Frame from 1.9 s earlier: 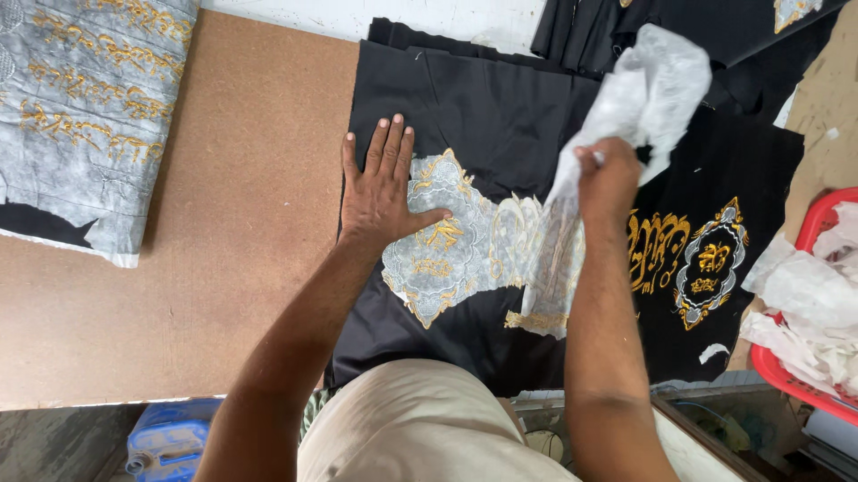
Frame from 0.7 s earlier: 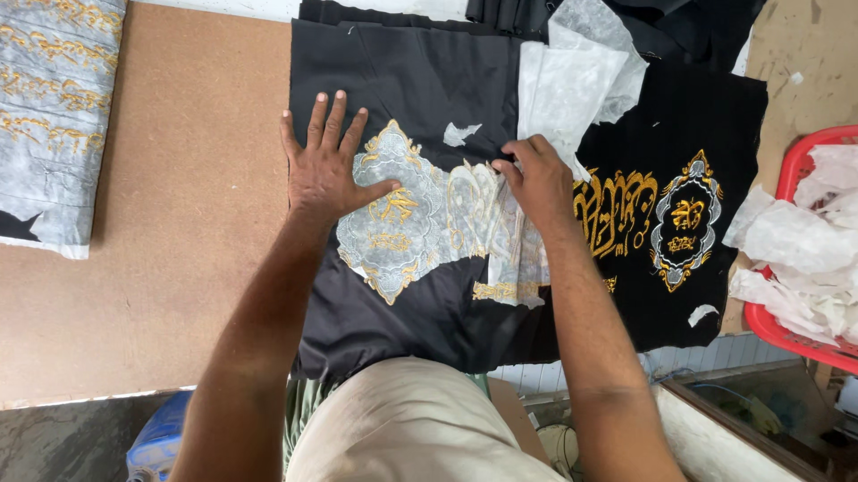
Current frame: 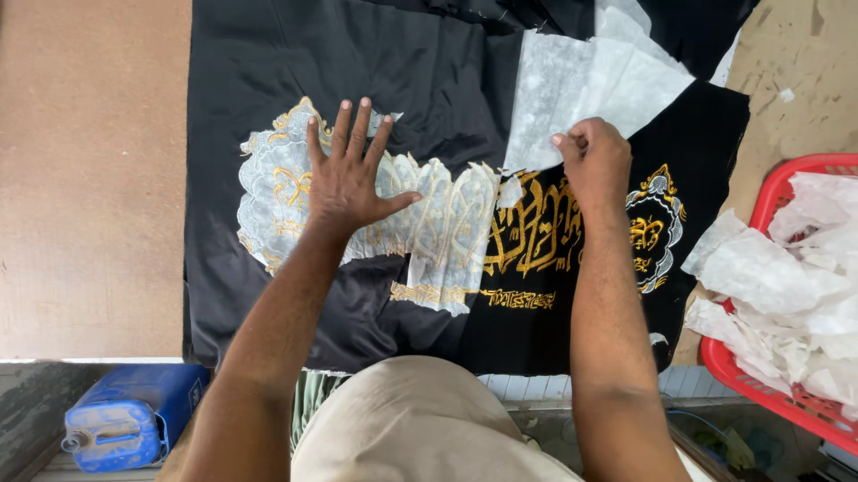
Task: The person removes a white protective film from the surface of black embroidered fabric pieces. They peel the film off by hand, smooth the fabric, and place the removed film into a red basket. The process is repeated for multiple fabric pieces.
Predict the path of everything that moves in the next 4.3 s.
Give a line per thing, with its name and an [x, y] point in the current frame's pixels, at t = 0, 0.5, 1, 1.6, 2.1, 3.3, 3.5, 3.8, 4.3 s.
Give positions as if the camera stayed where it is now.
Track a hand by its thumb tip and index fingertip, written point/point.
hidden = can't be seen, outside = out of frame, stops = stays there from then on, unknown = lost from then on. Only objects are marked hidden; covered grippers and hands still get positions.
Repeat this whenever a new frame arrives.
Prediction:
large torn white film sheet: [583, 94] [593, 64] [583, 47] [657, 44] [820, 283] stops
white film piece: hidden hidden hidden [538, 63] [538, 63] [527, 77] [524, 71] [525, 67] [520, 64]
left hand: [420, 200]/[387, 118] [422, 199]/[388, 119] [422, 197]/[389, 120] [420, 196]/[389, 121] [422, 193]/[395, 123] [495, 168]/[487, 159] stops
right hand: [542, 136]/[560, 135] [533, 146]/[532, 143] [505, 111]/[559, 91] [632, 95]/[635, 104] outside [508, 131]/[508, 146] [507, 133]/[500, 144] [533, 115]/[526, 123] [517, 118]/[516, 126]

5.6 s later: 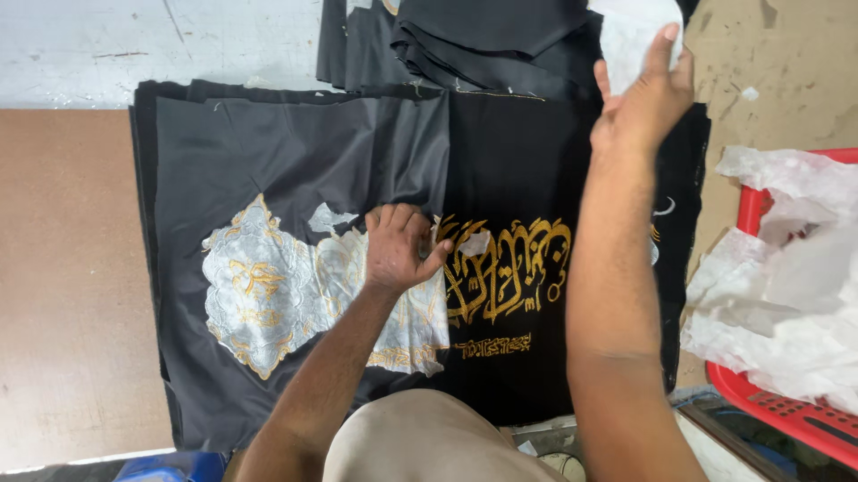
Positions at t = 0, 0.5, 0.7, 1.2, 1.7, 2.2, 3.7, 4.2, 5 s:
white film piece: [637, 40] [787, 329] [795, 307] hidden hidden hidden hidden hidden hidden
narrow white film strip: hidden hidden hidden [406, 329] [406, 329] [445, 323] [705, 278] hidden hidden
small white film scrap: [473, 244] [473, 244] [473, 244] [473, 244] [473, 244] [473, 244] [473, 244] [473, 244] [486, 224]
left hand: [450, 240]/[424, 234] [249, 243]/[232, 229] [219, 270]/[179, 258] [190, 294]/[178, 296] [230, 312]/[196, 294] [317, 374]/[261, 314] [357, 352]/[286, 301] [364, 348]/[297, 299] [354, 349]/[272, 298]
right hand: [671, 36]/[652, 35] [787, 312]/[810, 302] [796, 335]/[833, 320] [522, 370]/[572, 350] [450, 384]/[480, 369] [447, 339]/[459, 338] [754, 277]/[759, 266] [815, 291]/[857, 293] [483, 231]/[489, 225]

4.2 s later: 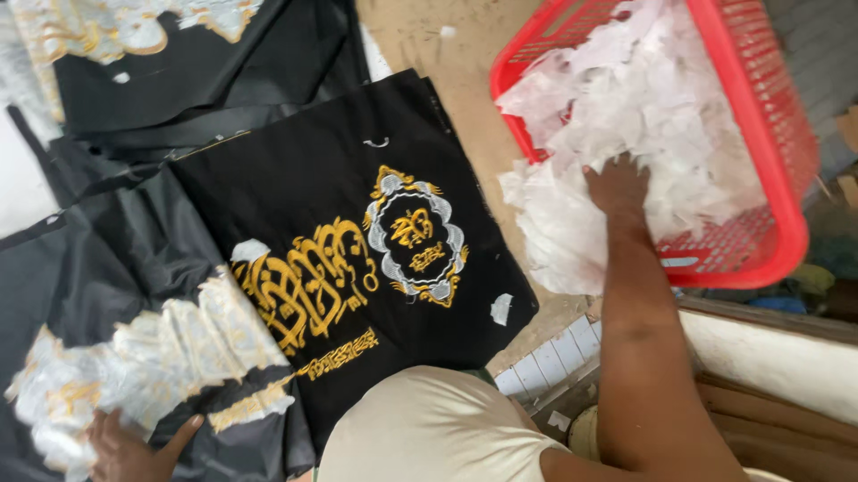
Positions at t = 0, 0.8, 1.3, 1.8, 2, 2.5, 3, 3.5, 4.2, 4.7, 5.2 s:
black fabric stack with gold embroidery: [241, 288] [241, 288] [241, 288] [240, 324] [230, 325] [208, 359] [185, 380] [216, 347] [272, 303] [276, 298] [258, 324]
left hand: [204, 415]/[109, 404] [189, 421]/[85, 415] [156, 440]/[79, 440] outside outside outside outside outside outside outside outside
right hand: [577, 160]/[614, 143] [226, 263]/[228, 255] [445, 245]/[454, 239] [270, 431]/[270, 420] outside outside outside outside/[104, 474] [512, 332]/[508, 321] [483, 324]/[505, 303] [400, 319]/[416, 302]

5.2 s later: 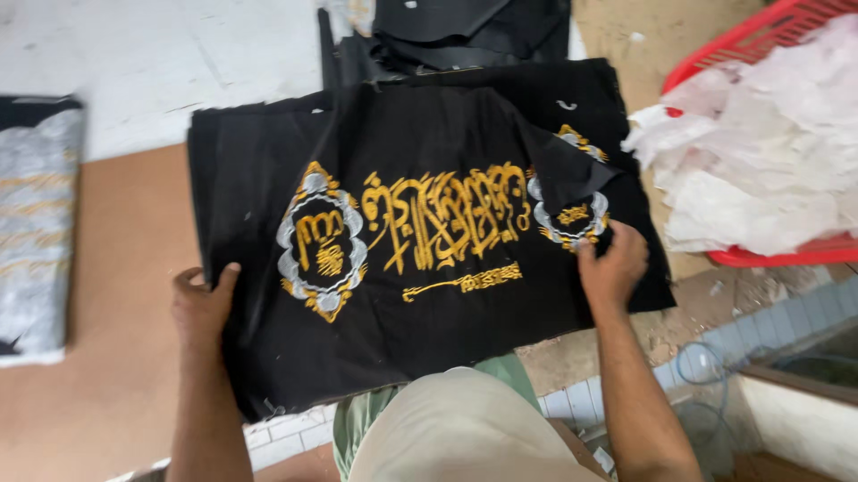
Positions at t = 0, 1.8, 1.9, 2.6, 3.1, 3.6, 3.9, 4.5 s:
black fabric stack with gold embroidery: [429, 234] [462, 205] [456, 206] [437, 219] [432, 241] [434, 255] [443, 260] [433, 255]
left hand: [240, 266]/[194, 270] [218, 152]/[143, 131] [215, 175]/[151, 170] [227, 348]/[181, 349] [231, 395]/[216, 394] [182, 245]/[147, 243] [176, 210]/[152, 218] [205, 208]/[150, 192]

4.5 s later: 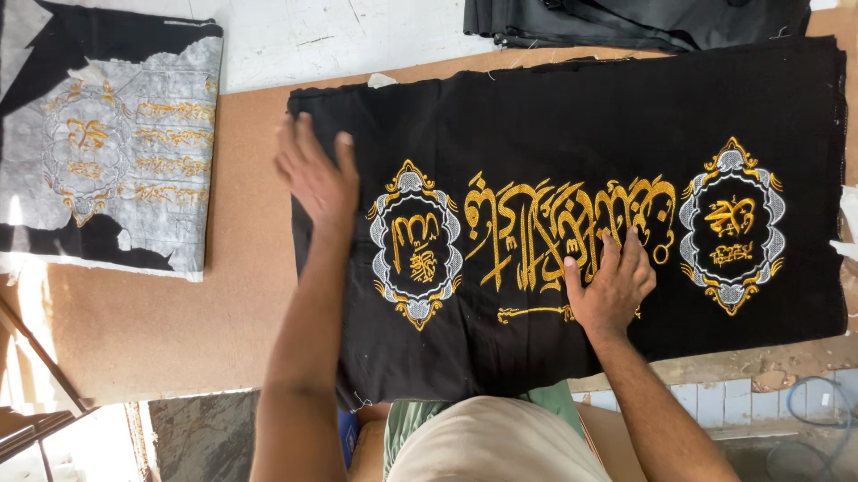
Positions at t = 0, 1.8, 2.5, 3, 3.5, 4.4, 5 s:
black fabric stack with gold embroidery: [570, 221] [570, 221] [570, 221] [557, 207] [573, 250] [422, 227] [413, 250]
left hand: [354, 135]/[309, 112] [518, 216]/[481, 182] [523, 212]/[473, 177] [436, 267]/[386, 261] [392, 302]/[349, 289] [342, 369]/[342, 356] [343, 373]/[333, 367]
right hand: [570, 260]/[609, 236] outside outside [781, 261]/[817, 257] [855, 282]/outside [364, 365]/[355, 310] [432, 395]/[413, 359]

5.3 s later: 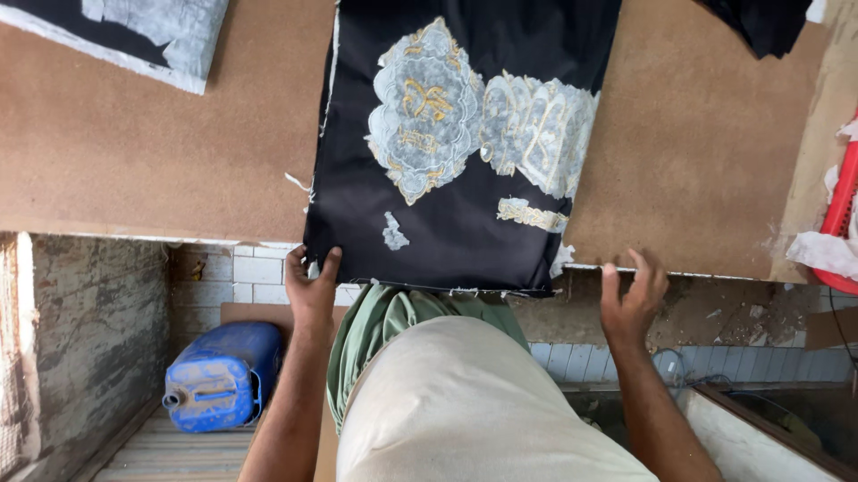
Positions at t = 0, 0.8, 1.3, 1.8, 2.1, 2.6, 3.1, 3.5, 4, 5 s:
black fabric stack with gold embroidery: [459, 134] [460, 121] [467, 114] [467, 114] [473, 123] [469, 125] [464, 125] [466, 124] [461, 108] [461, 108]
small white film scrap: [562, 258] [567, 274] [574, 263] [639, 363] hidden hidden hidden hidden hidden hidden
left hand: [335, 251]/[313, 245] [510, 207]/[512, 159] [503, 211]/[503, 158] [502, 213]/[504, 160] [500, 201]/[493, 142] [412, 125]/[369, 96] [349, 218]/[327, 181] [317, 213]/[277, 186] [167, 198]/[159, 188] [300, 254]/[299, 264]
right hand: [604, 265]/[627, 246] [538, 305]/[541, 311] [548, 261]/[557, 258] [632, 349]/[632, 354] [549, 305]/[554, 296] [587, 297]/[618, 284] [542, 236]/[546, 231] [541, 222]/[566, 200] [341, 255]/[329, 190] [342, 252]/[331, 189]

